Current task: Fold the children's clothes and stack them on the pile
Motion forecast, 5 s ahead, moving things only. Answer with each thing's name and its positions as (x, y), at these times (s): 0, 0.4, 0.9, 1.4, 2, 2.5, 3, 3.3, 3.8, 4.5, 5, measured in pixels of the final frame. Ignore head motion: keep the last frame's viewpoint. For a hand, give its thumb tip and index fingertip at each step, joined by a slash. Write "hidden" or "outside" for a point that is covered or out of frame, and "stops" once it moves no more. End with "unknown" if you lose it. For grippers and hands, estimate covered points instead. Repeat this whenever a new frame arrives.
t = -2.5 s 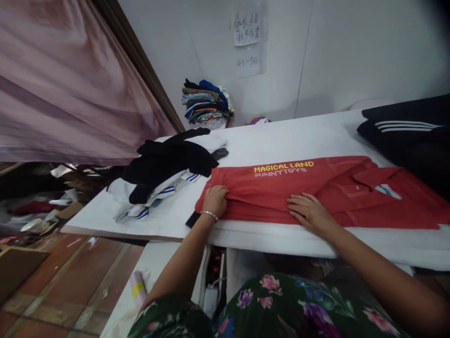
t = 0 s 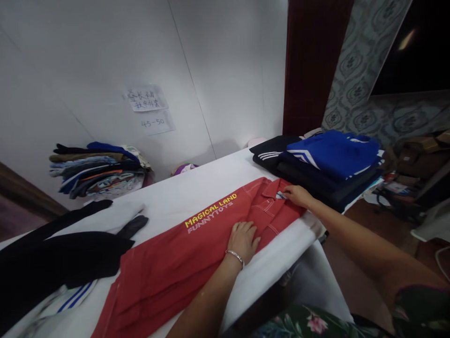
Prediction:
red printed children's shirt: (211, 242) (211, 242) (213, 241) (213, 243) (213, 241) (214, 241) (214, 241) (216, 240) (218, 236) (228, 237) (228, 236)
left hand: (259, 238)/(259, 229) (259, 238)/(259, 229) (257, 235)/(259, 229) (253, 231)/(257, 232) (256, 234)/(258, 234) (259, 234)/(261, 233) (245, 230)/(240, 217) (237, 230)/(240, 219) (243, 234)/(243, 222) (199, 216)/(200, 220) (195, 221)/(192, 220)
right hand: (283, 193)/(282, 195) (273, 190)/(271, 186) (272, 190)/(268, 189) (294, 205)/(289, 201) (297, 199)/(291, 197) (272, 211)/(269, 197) (260, 195)/(253, 190) (262, 194)/(257, 192) (241, 196)/(240, 191) (241, 200)/(241, 194) (243, 194)/(244, 192)

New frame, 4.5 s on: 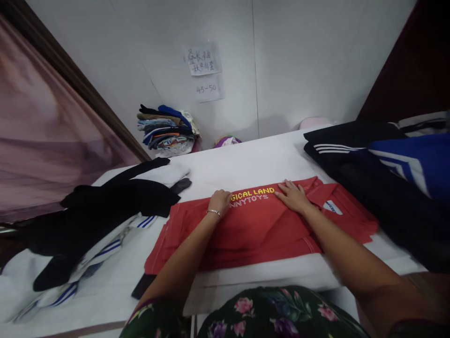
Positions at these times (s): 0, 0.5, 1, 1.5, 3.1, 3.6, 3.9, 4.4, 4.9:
red printed children's shirt: (253, 223) (253, 222) (259, 225) (264, 224) (263, 221) (248, 220) (243, 225) (243, 222) (247, 222)
left hand: (231, 194)/(230, 198) (226, 197)/(223, 194) (228, 197)/(220, 198) (209, 205)/(203, 202) (178, 216)/(174, 223) (177, 216)/(170, 208) (216, 227)/(215, 212) (217, 232)/(217, 216) (240, 248)/(242, 237)
right hand: (276, 192)/(278, 184) (280, 187)/(281, 184) (297, 185)/(302, 186) (267, 205)/(265, 194) (227, 240)/(224, 221) (237, 259)/(232, 236) (257, 239)/(250, 219) (305, 188)/(307, 180) (291, 210)/(278, 202)

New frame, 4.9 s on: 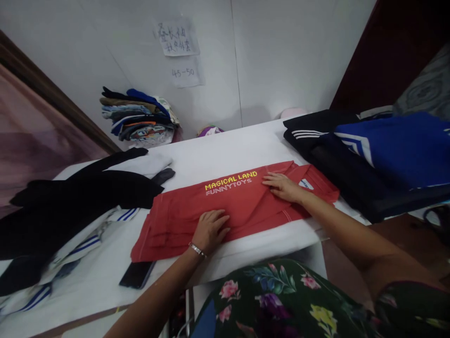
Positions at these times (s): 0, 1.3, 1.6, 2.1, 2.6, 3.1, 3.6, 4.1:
red printed children's shirt: (233, 205) (236, 206) (235, 206) (234, 205) (233, 205) (234, 206) (240, 206) (251, 204)
left hand: (228, 227)/(229, 218) (215, 184)/(216, 181) (215, 181)/(215, 181) (217, 181)/(214, 184) (211, 184)/(210, 183) (209, 185)/(206, 184) (177, 195)/(169, 191) (163, 202)/(158, 209)
right hand: (272, 191)/(261, 184) (279, 164)/(276, 161) (280, 165)/(279, 165) (279, 164)/(285, 169) (281, 165)/(283, 159) (275, 167)/(275, 160) (271, 172)/(272, 166) (224, 210)/(221, 197)

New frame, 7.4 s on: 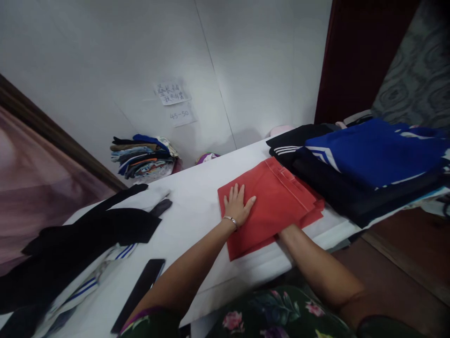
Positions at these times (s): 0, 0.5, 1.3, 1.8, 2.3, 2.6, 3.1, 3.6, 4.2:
red printed children's shirt: (267, 205) (280, 203) (277, 206) (273, 208) stops
left hand: (254, 197)/(244, 186) (283, 195)/(268, 186) (281, 197)/(267, 190) (239, 180)/(240, 185) (238, 186)/(233, 194) (237, 185)/(233, 194) (261, 209)/(249, 195) (240, 204)/(231, 200) (239, 201)/(234, 199)

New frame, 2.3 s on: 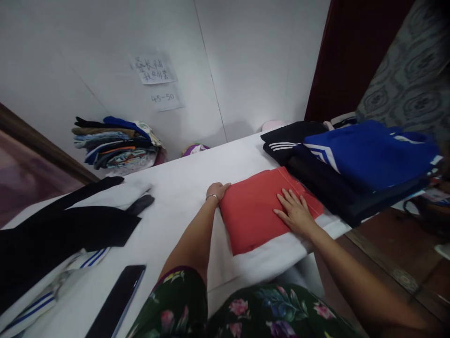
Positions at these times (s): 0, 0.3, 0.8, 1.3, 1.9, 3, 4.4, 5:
red printed children's shirt: (264, 207) (264, 206) (265, 208) (267, 207) (267, 208) (224, 208) (229, 212) (224, 209)
left hand: (230, 183)/(225, 191) (229, 182)/(225, 191) (255, 208)/(242, 193) (233, 203)/(222, 198) (233, 200)/(227, 197) (205, 219)/(192, 208) (191, 197)/(183, 199) (182, 192)/(183, 190)
right hand: (275, 210)/(277, 194) (273, 208)/(276, 194) (267, 192)/(270, 182) (288, 183)/(289, 176) (281, 183)/(284, 173) (236, 211)/(236, 195) (235, 183)/(235, 172) (237, 174)/(233, 169)

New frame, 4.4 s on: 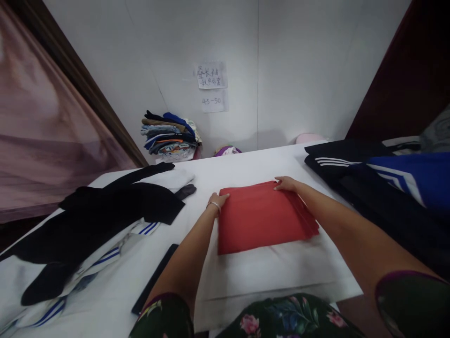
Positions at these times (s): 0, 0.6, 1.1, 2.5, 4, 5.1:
red printed children's shirt: (263, 217) (265, 212) (276, 175) (276, 226) (274, 226) (279, 226)
left hand: (230, 193)/(222, 194) (231, 187)/(230, 185) (235, 194)/(234, 186) (241, 202)/(238, 199) (237, 194)/(231, 202) (243, 263)/(249, 243)
right hand: (273, 189)/(273, 178) (283, 180)/(277, 175) (320, 179)/(319, 171) (293, 203)/(286, 199) (289, 190)/(291, 194) (321, 257)/(308, 236)

